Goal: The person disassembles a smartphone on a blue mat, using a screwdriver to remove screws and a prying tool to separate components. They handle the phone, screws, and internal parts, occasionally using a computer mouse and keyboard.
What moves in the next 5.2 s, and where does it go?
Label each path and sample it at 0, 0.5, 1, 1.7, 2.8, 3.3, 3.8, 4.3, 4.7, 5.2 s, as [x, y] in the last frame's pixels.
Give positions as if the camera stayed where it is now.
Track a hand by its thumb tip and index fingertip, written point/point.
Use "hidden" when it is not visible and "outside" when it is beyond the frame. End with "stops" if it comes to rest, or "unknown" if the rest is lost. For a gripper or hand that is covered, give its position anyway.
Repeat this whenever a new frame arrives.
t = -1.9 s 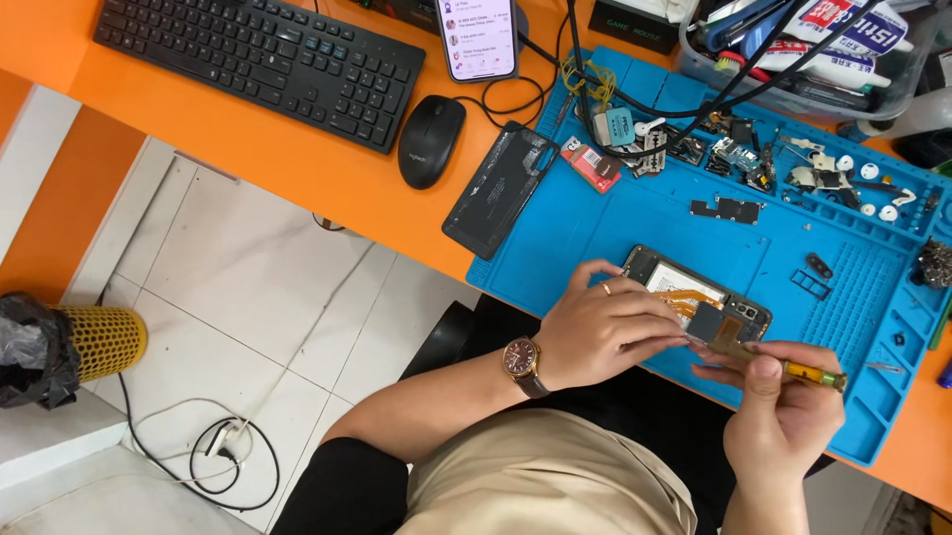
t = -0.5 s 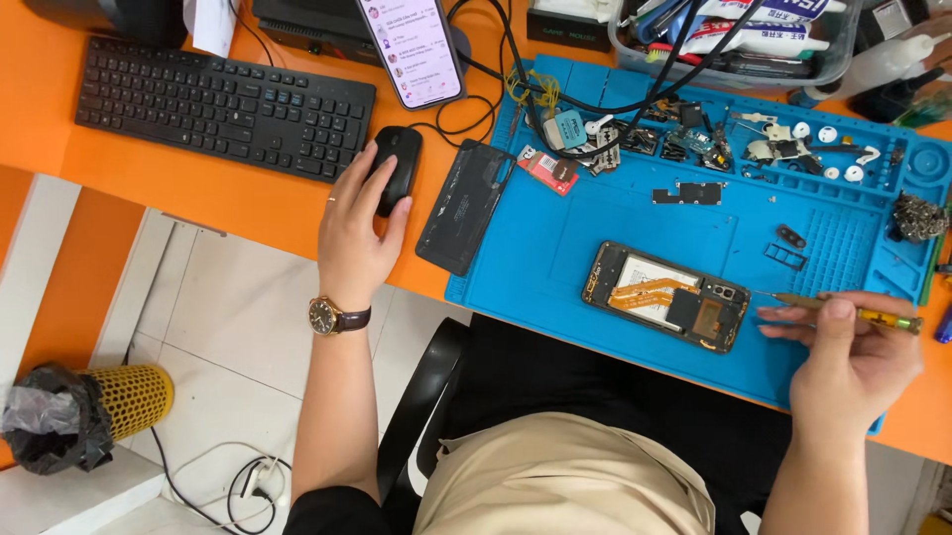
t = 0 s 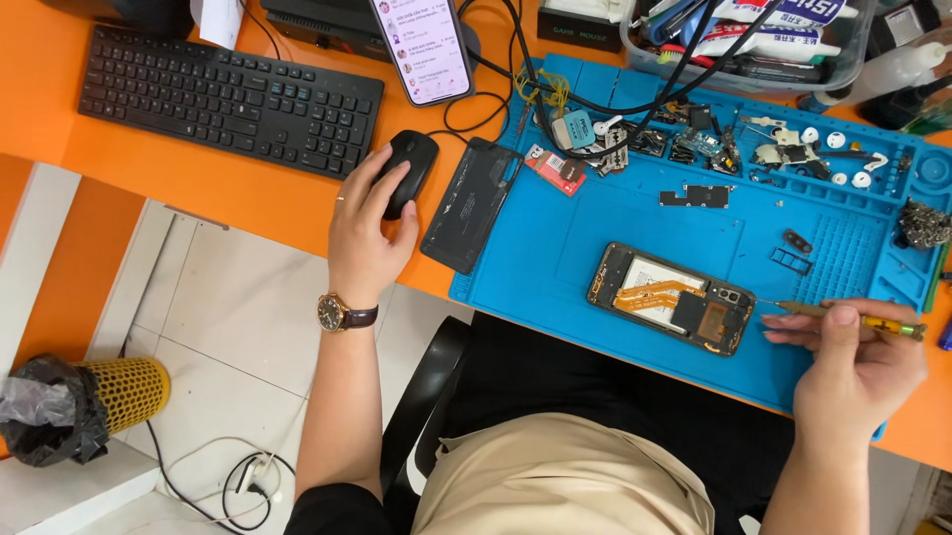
yellow precision screwdriver: [845, 317] [842, 318] [838, 321] [837, 320] [836, 320] [832, 325] [825, 328] stops
left hand: [407, 201]/[406, 165] [409, 200]/[399, 152] [416, 198]/[399, 152] [408, 195]/[394, 154] [690, 363]/[700, 322] [709, 361]/[719, 324] [707, 358]/[714, 324] stops
right hand: [842, 297]/[819, 307] [838, 298]/[818, 306] [834, 296]/[813, 307] [829, 296]/[813, 306] [828, 299]/[815, 305] [818, 304]/[806, 312] [813, 311]/[803, 317] stops

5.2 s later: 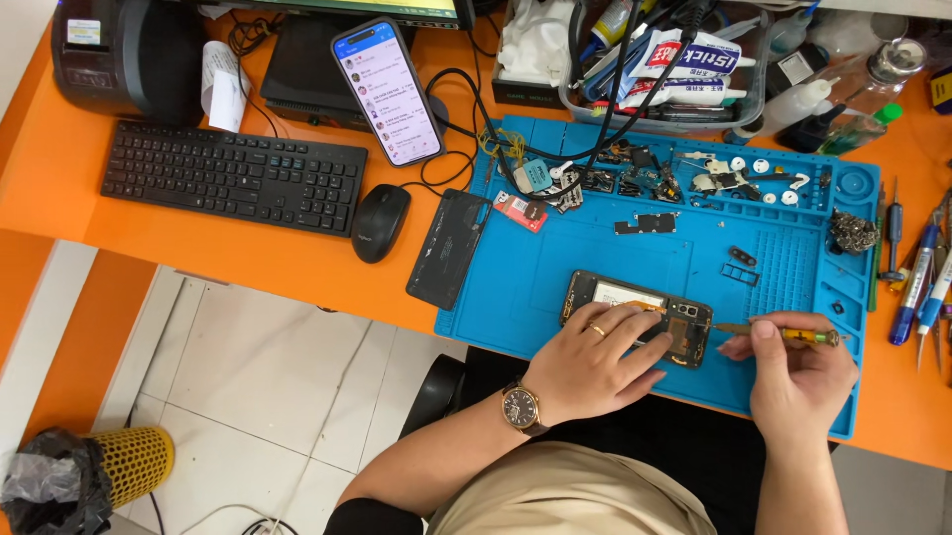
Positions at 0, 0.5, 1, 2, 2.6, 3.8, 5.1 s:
yellow precision screwdriver: [773, 331] [776, 333] [779, 332] [790, 329] [746, 317] [754, 287] [747, 295]
left hand: [666, 370]/[668, 338] [664, 370]/[666, 340] [664, 370]/[667, 338] [668, 367]/[676, 338] [667, 367]/[675, 339] [390, 245]/[363, 216] [400, 234]/[385, 202]
right hand: [761, 316]/[754, 323] [764, 313]/[757, 322] [768, 311]/[762, 320] [787, 322]/[778, 323] [731, 306]/[734, 307] [707, 308]/[739, 298] [711, 316]/[731, 303]

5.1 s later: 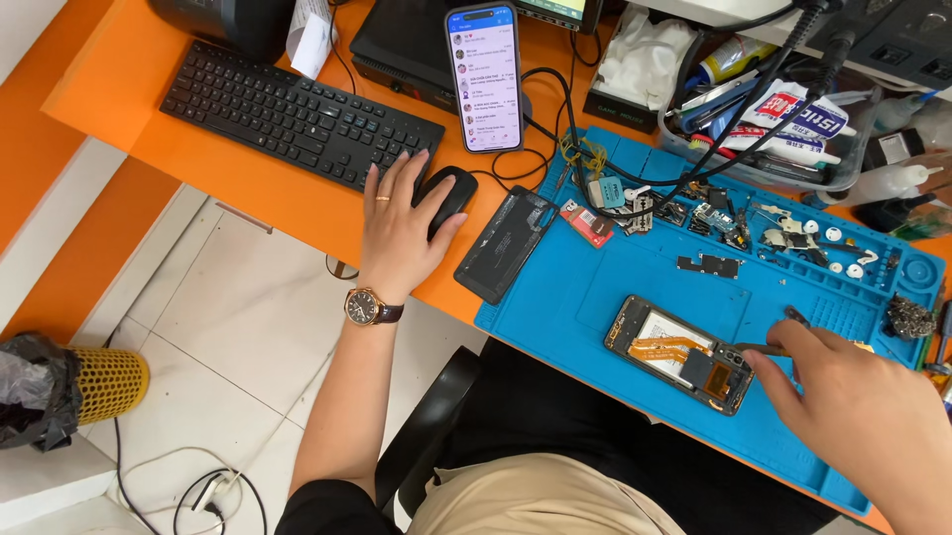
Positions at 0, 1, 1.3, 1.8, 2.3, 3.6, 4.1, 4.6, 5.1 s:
yellow precision screwdriver: [791, 349] [786, 350] [792, 349] [783, 335] [788, 332] [841, 372] [859, 394] stops
right hand: [751, 362]/[771, 354] [756, 363]/[772, 359] [745, 353]/[782, 354] [739, 341]/[773, 348] [735, 340]/[766, 343] [821, 363]/[829, 353] [856, 381]/[865, 383] [872, 380]/[877, 385] [866, 376]/[870, 381]

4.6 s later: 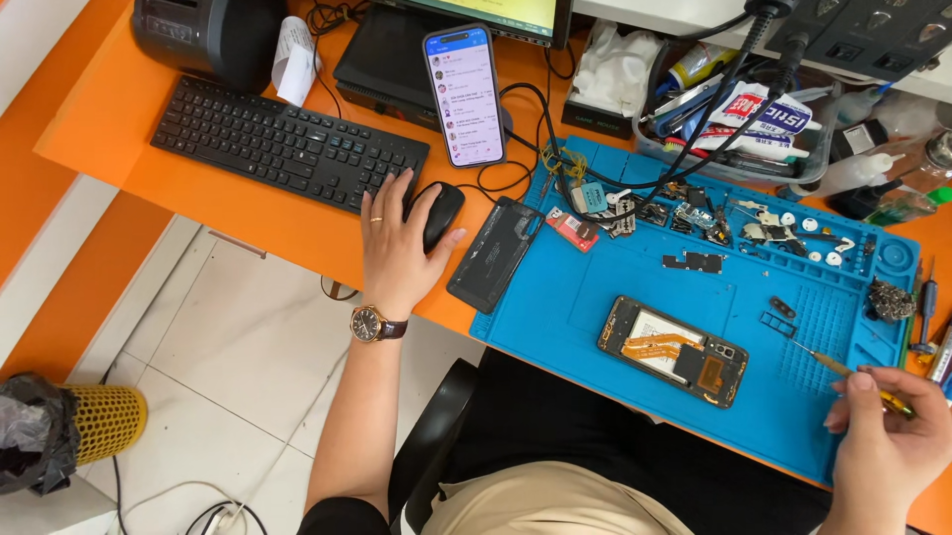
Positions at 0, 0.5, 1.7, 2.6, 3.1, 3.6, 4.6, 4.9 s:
yellow precision screwdriver: [854, 377] [849, 375] [826, 374] [824, 376] [821, 375] [814, 373] stops
right hand: [862, 367]/[867, 370] [856, 363]/[861, 367] [825, 363]/[832, 364] [823, 363]/[827, 365] [821, 363]/[826, 365] [816, 365]/[822, 362] stops

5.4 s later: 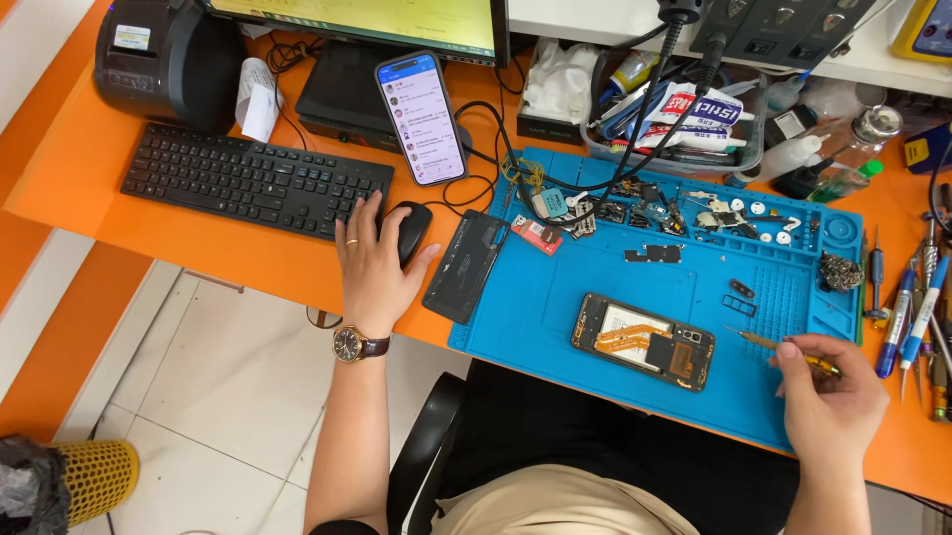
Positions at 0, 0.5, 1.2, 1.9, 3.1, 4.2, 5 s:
yellow precision screwdriver: [787, 352] [786, 351] [785, 350] [784, 350] [782, 349] [761, 289] [791, 348]
left hand: [436, 245]/[408, 211] [436, 245]/[412, 205] [427, 243]/[405, 213] [426, 243]/[405, 215] [430, 243]/[404, 212] [670, 388]/[680, 343] [667, 379]/[674, 342]
right hand: [787, 341]/[792, 340] [785, 341]/[791, 339] [786, 341]/[791, 339] [784, 340]/[789, 339] [785, 340]/[790, 338] [753, 280]/[757, 281] [799, 340]/[791, 337]

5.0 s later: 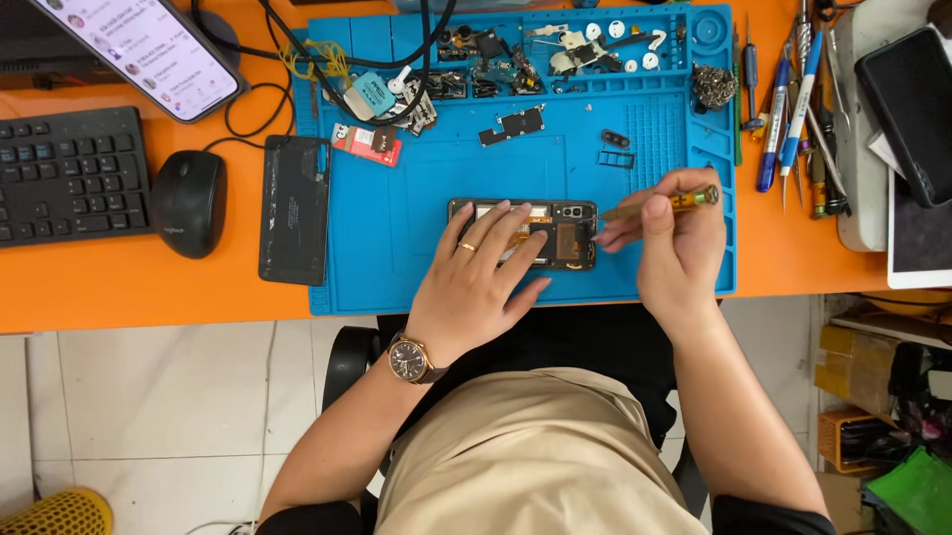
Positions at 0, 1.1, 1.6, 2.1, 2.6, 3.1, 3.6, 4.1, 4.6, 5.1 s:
opened smartphone with orange flex cables: [522, 233] [522, 233] [522, 233] [522, 233] [522, 233] [522, 233] [522, 233] [525, 238] [520, 219] [537, 217]
yellow precision screwdriver: [659, 207] [592, 243] [515, 235] [514, 247] [516, 248] [535, 281] [702, 212] [701, 208] [741, 211] [691, 202]
left hand: [547, 276]/[544, 234] [415, 260]/[439, 223] [454, 262]/[433, 228] [458, 264]/[453, 266] [460, 264]/[454, 266] [477, 263]/[479, 264] [543, 163]/[534, 155] [548, 266]/[541, 204] [522, 230]/[510, 191] [481, 243]/[485, 224]
right hand: [664, 196]/[658, 192] [592, 237]/[586, 234] [507, 229]/[505, 233] [506, 244]/[502, 246] [509, 246]/[507, 245] [526, 278]/[523, 264] [711, 201]/[699, 200] [714, 199]/[700, 198] [776, 201]/[749, 197] [676, 190]/[688, 189]

